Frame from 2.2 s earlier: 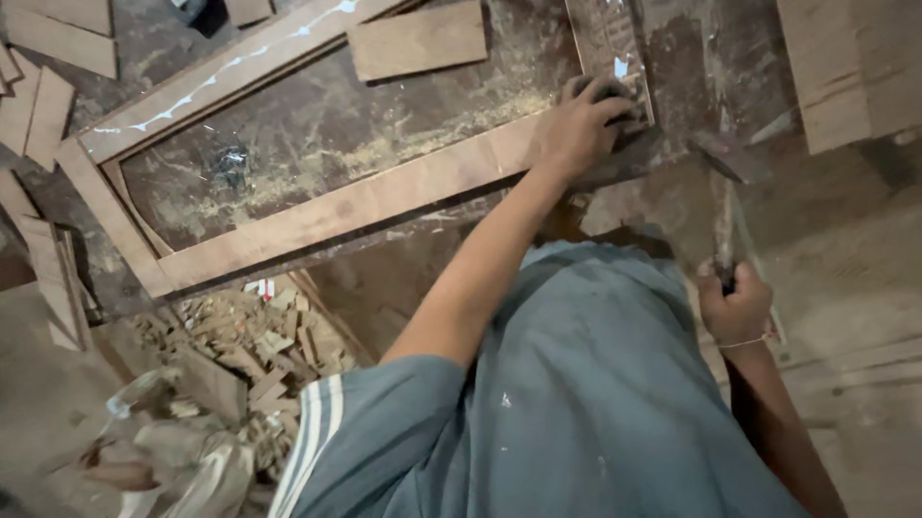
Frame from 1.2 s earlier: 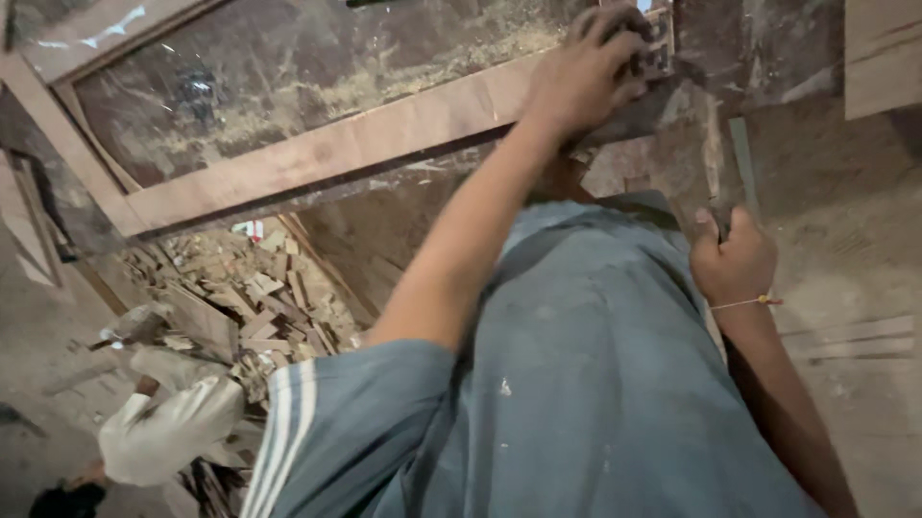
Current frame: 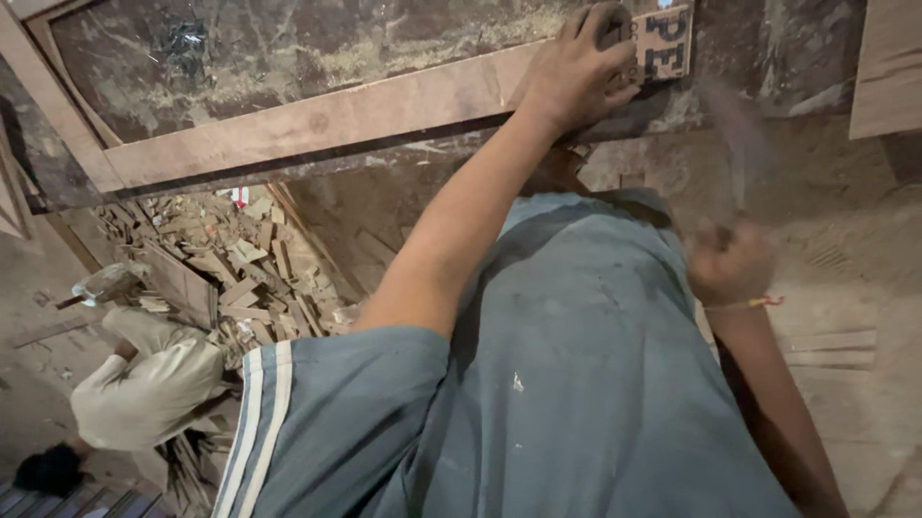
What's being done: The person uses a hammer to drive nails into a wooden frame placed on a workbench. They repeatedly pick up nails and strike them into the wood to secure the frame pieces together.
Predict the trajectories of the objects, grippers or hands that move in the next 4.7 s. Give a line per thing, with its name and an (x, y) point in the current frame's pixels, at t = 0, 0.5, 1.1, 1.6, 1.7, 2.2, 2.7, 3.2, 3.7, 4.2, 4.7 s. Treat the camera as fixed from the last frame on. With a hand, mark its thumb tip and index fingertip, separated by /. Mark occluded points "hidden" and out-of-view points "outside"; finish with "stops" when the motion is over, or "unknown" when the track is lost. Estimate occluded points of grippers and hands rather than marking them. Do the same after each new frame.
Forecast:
hammer with wooden handle: (739, 161) (702, 137) (726, 134) (815, 151) (817, 143) (809, 165) (806, 144) (795, 158) (731, 126) (723, 132) (713, 122)
bunch of small nails: (187, 39) (187, 39) (187, 39) (187, 39) (153, 16) outside (220, 1) (495, 49) (614, 44) (643, 56) (634, 49)
left hand: (629, 85)/(630, 49) (630, 83)/(633, 55) (626, 81)/(631, 43) (243, 12)/outside (237, 14)/outside outside outside (518, 5)/outside (632, 40)/(637, 12) (650, 34)/outside (641, 52)/(654, 3)
right hand: (699, 215)/(718, 230) (692, 211)/(713, 234) (684, 206)/(701, 216) (752, 199)/(740, 222) (749, 190)/(736, 216) (729, 192)/(733, 222) (746, 199)/(753, 222) (737, 230)/(740, 241) (717, 210)/(733, 206) (712, 210)/(736, 182) (719, 202)/(744, 158)

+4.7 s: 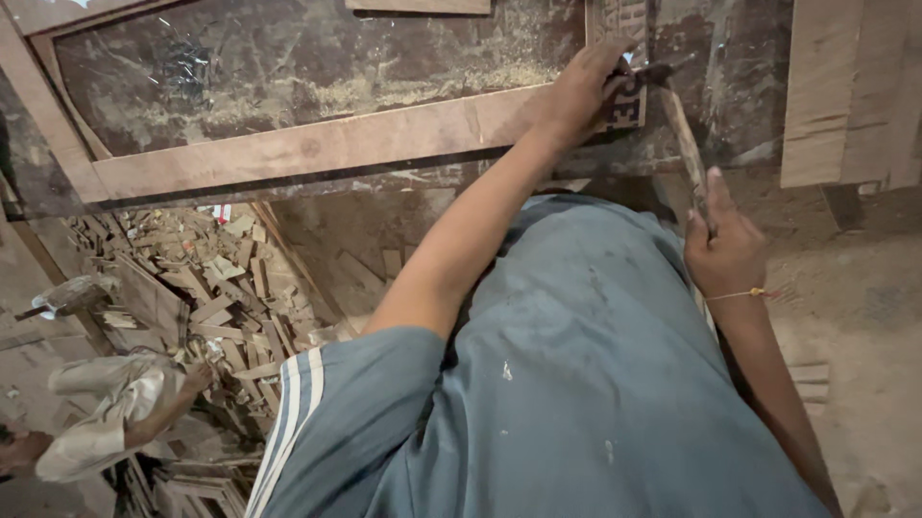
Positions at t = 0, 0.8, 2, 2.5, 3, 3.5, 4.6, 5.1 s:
hammer with wooden handle: (686, 141) (696, 136) (789, 152) (675, 122) (677, 131) (664, 132) (673, 145) (720, 185)
bunch of small nails: (619, 72) (612, 73) (573, 64) (583, 84) hidden hidden hidden hidden
left hand: (622, 82)/(633, 40) (618, 85)/(629, 36) (589, 68)/(593, 45) (600, 100)/(619, 79) (593, 106)/(616, 76) (597, 104)/(598, 53) (598, 86)/(600, 55) (595, 84)/(597, 52)
right hand: (694, 212)/(714, 172) (692, 210)/(728, 168) (698, 219)/(709, 230) (687, 207)/(702, 168) (692, 219)/(703, 174) (691, 223)/(690, 180) (681, 221)/(684, 207) (692, 233)/(704, 251)

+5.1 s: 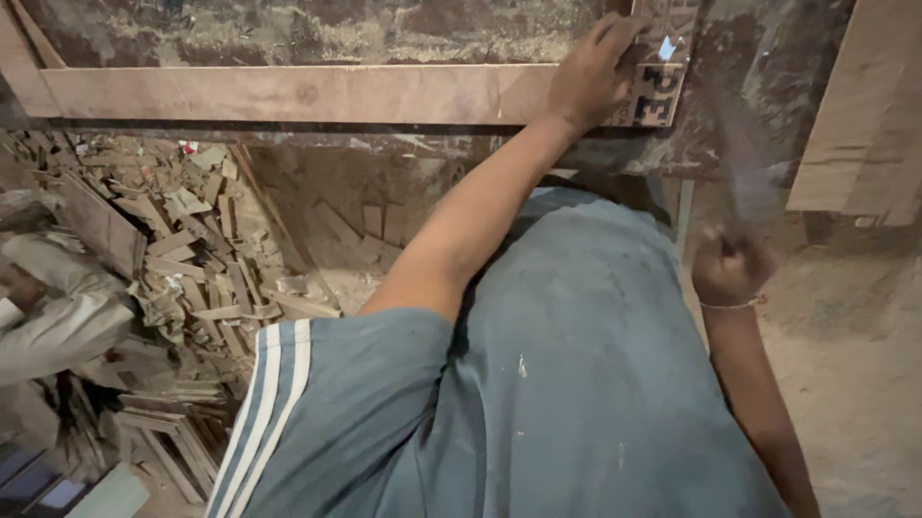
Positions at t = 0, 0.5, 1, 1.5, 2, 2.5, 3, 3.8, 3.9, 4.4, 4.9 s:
hammer with wooden handle: (742, 187) (835, 275) (716, 129) (607, 99) (604, 74) (603, 91) (620, 77) (749, 164) (751, 136) (621, 82) (648, 118)
bunch of small nails: hidden hidden (538, 21) (511, 51) (503, 41) (477, 29) (475, 33) (474, 17) (474, 13) (473, 10) (467, 143)
left hand: (633, 58)/(644, 22) (632, 46)/(641, 10) (564, 18)/(560, 8) (509, 51)/(512, 11) (518, 41)/outside (493, 43)/outside (487, 40)/outside (485, 26)/outside (487, 21)/outside (484, 22)/outside (466, 139)/(470, 114)
right hand: (705, 234)/(711, 253) (701, 208)/(711, 215) (684, 194)/(704, 208) (628, 166)/(653, 166) (619, 148)/(655, 147) (626, 155)/(660, 157) (628, 150)/(652, 150) (638, 146)/(657, 143) (650, 147)/(667, 146) (635, 150)/(672, 149) (654, 187)/(684, 191)

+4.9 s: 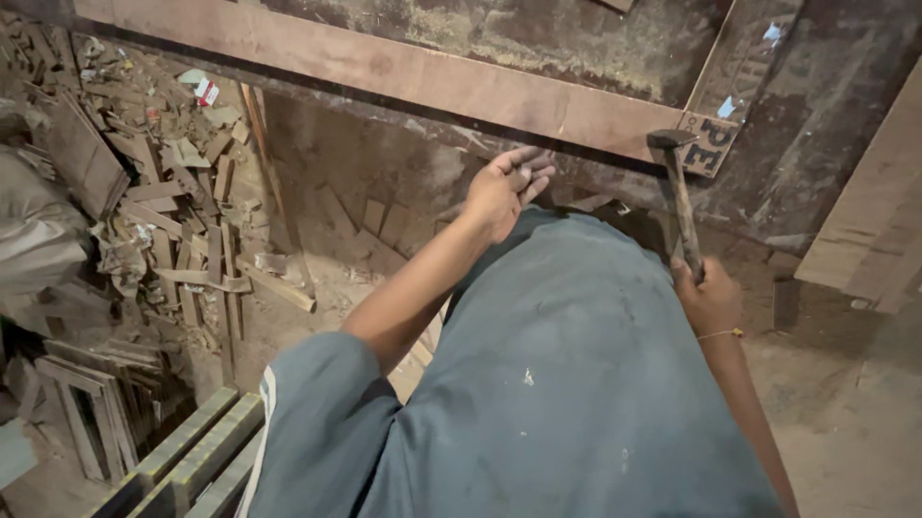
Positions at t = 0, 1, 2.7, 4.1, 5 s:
hammer with wooden handle: (681, 201) (689, 205) (677, 180) (662, 180) (691, 204)
bunch of small nails: (527, 176) (573, 130) (592, 63) hidden (521, 112)
left hand: (530, 172)/(537, 150) (583, 124)/(588, 113) (606, 71)/(603, 52) (598, 90)/(603, 62) (536, 102)/(533, 91)
right hand: (674, 261)/(694, 270) (688, 261)/(699, 258) (682, 240)/(706, 250) (667, 232)/(685, 243) (689, 259)/(708, 266)

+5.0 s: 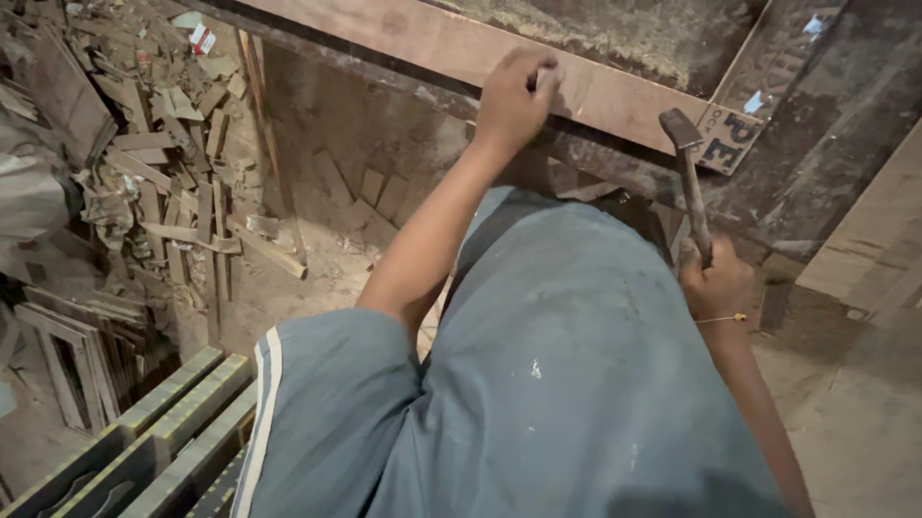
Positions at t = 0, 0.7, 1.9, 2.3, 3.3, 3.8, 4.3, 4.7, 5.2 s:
hammer with wooden handle: (691, 187) (709, 178) (688, 172) (713, 203) (678, 183) (683, 175) (693, 182) (709, 166) (681, 175)
bunch of small nails: (536, 78) (593, 53) (610, 102) (586, 70) (613, 112) (609, 108) (596, 75) (598, 72) (612, 110)
left hand: (553, 68)/(551, 56) (605, 47)/(602, 32) (606, 108)/(619, 96) (594, 68)/(603, 56) (610, 118)/(617, 107) (615, 116)/(621, 103) (605, 91)/(623, 67) (611, 84)/(620, 69) (617, 115)/(618, 106)
right hand: (685, 241)/(702, 250) (710, 236)/(713, 229) (691, 238)/(716, 249) (693, 247)/(696, 249) (683, 245)/(706, 259) (691, 243)/(718, 263) (693, 248)/(715, 258) (700, 239)/(721, 250) (695, 254)/(707, 210)

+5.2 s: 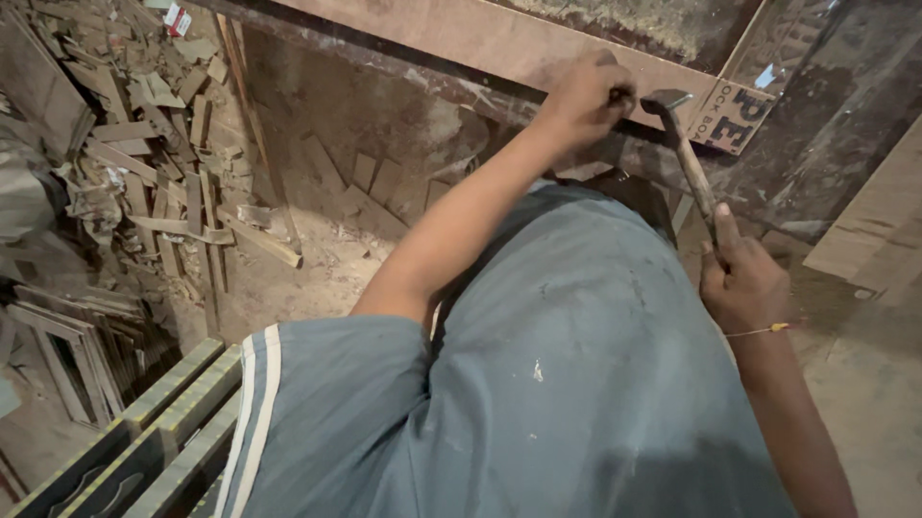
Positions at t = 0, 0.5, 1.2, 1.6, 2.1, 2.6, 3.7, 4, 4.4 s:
hammer with wooden handle: (691, 165) (685, 162) (688, 175) (665, 173) (714, 201) (653, 187) (710, 208) (700, 234) (669, 234)
bunch of small nails: (619, 95) (621, 99) (607, 93) (581, 73) (580, 70) (584, 78) (564, 116) (507, 163) (442, 144)
left hand: (625, 101)/(627, 91) (619, 106)/(627, 93) (609, 99)/(622, 88) (581, 69)/(604, 55) (585, 53)/(598, 57) (585, 57)/(600, 51) (580, 103)/(587, 103) (521, 152)/(537, 146) (458, 118)/(468, 126)
right hand: (704, 247)/(719, 203) (700, 240)/(709, 198) (698, 246)/(708, 209) (685, 239)/(685, 201) (705, 250)/(700, 242) (673, 249)/(671, 216) (668, 261)/(686, 247) (635, 292)/(683, 272) (602, 293)/(656, 272)

